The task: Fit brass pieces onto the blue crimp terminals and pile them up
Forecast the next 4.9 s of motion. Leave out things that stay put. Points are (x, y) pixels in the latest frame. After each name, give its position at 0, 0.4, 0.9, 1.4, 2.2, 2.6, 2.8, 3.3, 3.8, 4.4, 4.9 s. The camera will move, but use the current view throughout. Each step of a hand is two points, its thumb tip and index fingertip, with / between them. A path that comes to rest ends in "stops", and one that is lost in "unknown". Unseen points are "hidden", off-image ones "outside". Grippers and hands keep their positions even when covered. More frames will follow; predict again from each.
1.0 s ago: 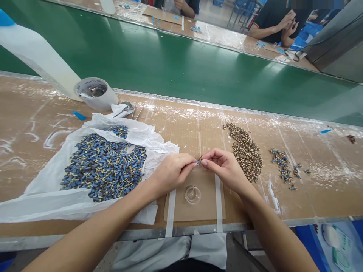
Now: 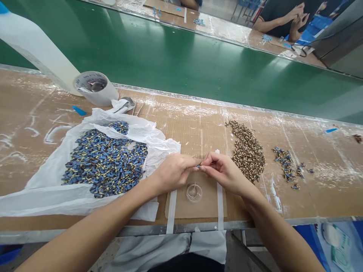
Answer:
blue terminal with brass piece: (199, 165) (199, 163) (199, 161) (200, 163) (199, 160) (200, 160) (199, 161) (199, 160) (200, 157) (193, 147) (193, 149)
left hand: (195, 167)/(193, 175) (195, 165)/(190, 174) (195, 162)/(192, 170) (197, 166)/(190, 176) (197, 163)/(194, 170) (197, 164)/(190, 173) (196, 165)/(190, 173) (195, 165)/(190, 173) (197, 160)/(194, 169) (191, 148)/(184, 162) (191, 149)/(183, 164)
right hand: (201, 169)/(206, 171) (200, 166)/(204, 167) (205, 158)/(202, 162) (201, 161)/(205, 171) (202, 159)/(206, 169) (202, 159)/(205, 170) (200, 161)/(205, 171) (200, 161)/(205, 171) (206, 156)/(205, 169) (207, 155)/(202, 164) (202, 158)/(202, 165)

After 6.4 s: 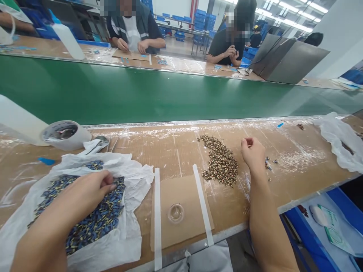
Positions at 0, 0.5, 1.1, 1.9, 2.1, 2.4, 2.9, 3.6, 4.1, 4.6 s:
blue crimp terminal: hidden hidden (113, 168) (157, 181) hidden hidden hidden (173, 188) (180, 191) (181, 191)
wooden toothpick: (176, 210) (176, 210) (176, 210) (176, 210) (176, 210) (176, 210) (177, 214) (177, 216) (189, 187) (184, 185)
left hand: (111, 182)/(107, 189) (94, 175)/(91, 179) (115, 167)/(113, 176) (160, 181)/(165, 184) (165, 182)/(172, 185) (171, 184)/(180, 182) (169, 183)/(175, 177) (172, 189)/(174, 188) (181, 194)/(182, 193) (182, 194)/(183, 194)
right hand: (242, 140)/(242, 141) (224, 142)/(223, 145) (214, 147)/(215, 151) (206, 154)/(205, 157) (190, 183)/(188, 186) (177, 213)/(178, 210) (175, 215)/(179, 212) (174, 219)/(178, 217) (193, 180)/(193, 182) (188, 181)/(190, 183)

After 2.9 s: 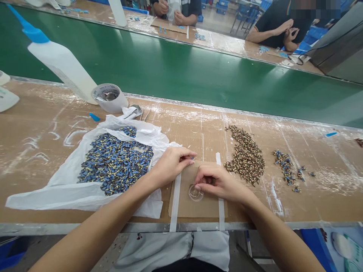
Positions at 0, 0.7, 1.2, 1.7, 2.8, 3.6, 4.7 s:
blue crimp terminal: hidden (195, 166) (201, 171) (202, 171) (201, 171) (201, 169) (200, 169)
wooden toothpick: (196, 190) (197, 192) (214, 169) (207, 166) (206, 167) (201, 190) (198, 190)
left hand: (192, 161)/(198, 157) (194, 167)/(195, 167) (203, 174)/(203, 173) (203, 174)/(203, 175) (203, 174)/(202, 175) (203, 173)/(201, 173) (203, 171)/(198, 171)
right hand: (196, 190)/(198, 188) (195, 193)/(198, 192) (221, 164)/(220, 165) (214, 164)/(215, 165) (212, 166)/(212, 169) (207, 190)/(204, 192) (234, 156)/(231, 155)

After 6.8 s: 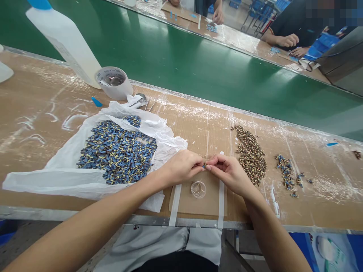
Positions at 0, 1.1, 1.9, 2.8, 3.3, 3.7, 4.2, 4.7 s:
blue crimp terminal: (204, 166) (202, 170) (206, 160) (205, 163) (206, 164) (206, 159) stops
right hand: (207, 166)/(207, 168) (205, 171)/(208, 175) (210, 161)/(210, 161) (208, 162)/(211, 171) (206, 165)/(212, 174) (214, 157)/(212, 169) (211, 157)/(211, 170) (207, 159)/(210, 170)

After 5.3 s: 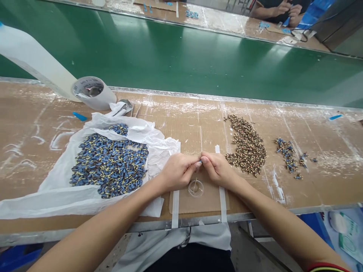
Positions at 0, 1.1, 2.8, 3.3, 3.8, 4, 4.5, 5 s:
blue crimp terminal: hidden hidden hidden hidden hidden hidden (105, 129) (122, 130)
left hand: (200, 165)/(194, 173) (195, 151)/(186, 162) (197, 159)/(193, 168) unknown
right hand: (201, 160)/(206, 169) (207, 149)/(199, 154) (201, 152)/(203, 161) (251, 124)/(248, 132) (274, 124)/(268, 133) (264, 127)/(260, 134) (252, 128)/(250, 137) (243, 131)/(243, 139)

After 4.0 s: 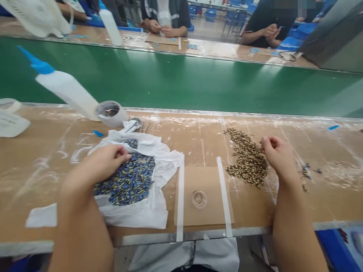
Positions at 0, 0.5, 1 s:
blue crimp terminal: hidden (121, 145) (136, 145)
left hand: (130, 156)/(124, 159) (127, 145)/(124, 151) (143, 147)/(141, 144)
right hand: (262, 138)/(260, 146) (251, 140)/(251, 148) (242, 143)/(243, 150)

